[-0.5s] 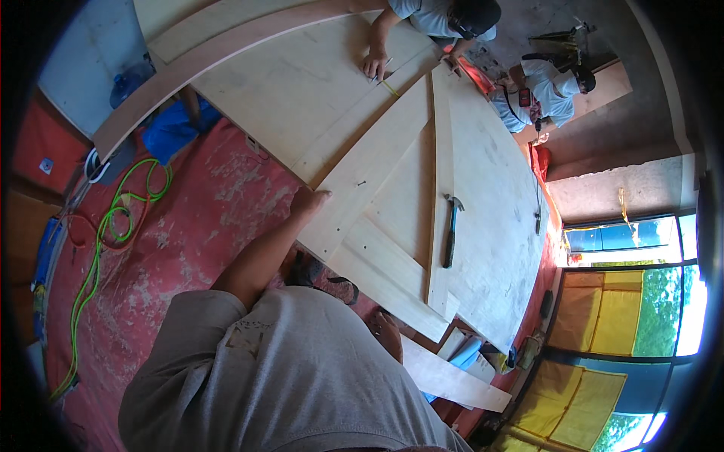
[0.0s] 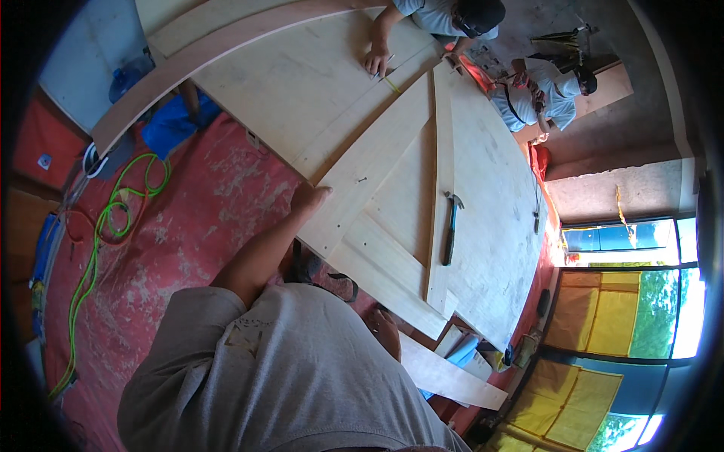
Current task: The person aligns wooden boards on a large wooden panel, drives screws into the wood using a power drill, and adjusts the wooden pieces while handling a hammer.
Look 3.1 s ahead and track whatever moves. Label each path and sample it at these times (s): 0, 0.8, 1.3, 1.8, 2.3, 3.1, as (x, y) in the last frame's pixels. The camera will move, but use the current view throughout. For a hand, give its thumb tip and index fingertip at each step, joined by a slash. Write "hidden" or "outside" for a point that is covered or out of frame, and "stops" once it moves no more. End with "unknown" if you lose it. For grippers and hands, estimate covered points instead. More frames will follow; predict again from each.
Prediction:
right hand: (378, 307)/(373, 307) (377, 306)/(373, 304) (382, 292)/(380, 288) (383, 278)/(383, 273) (381, 270)/(382, 266) (455, 228)/(463, 230)

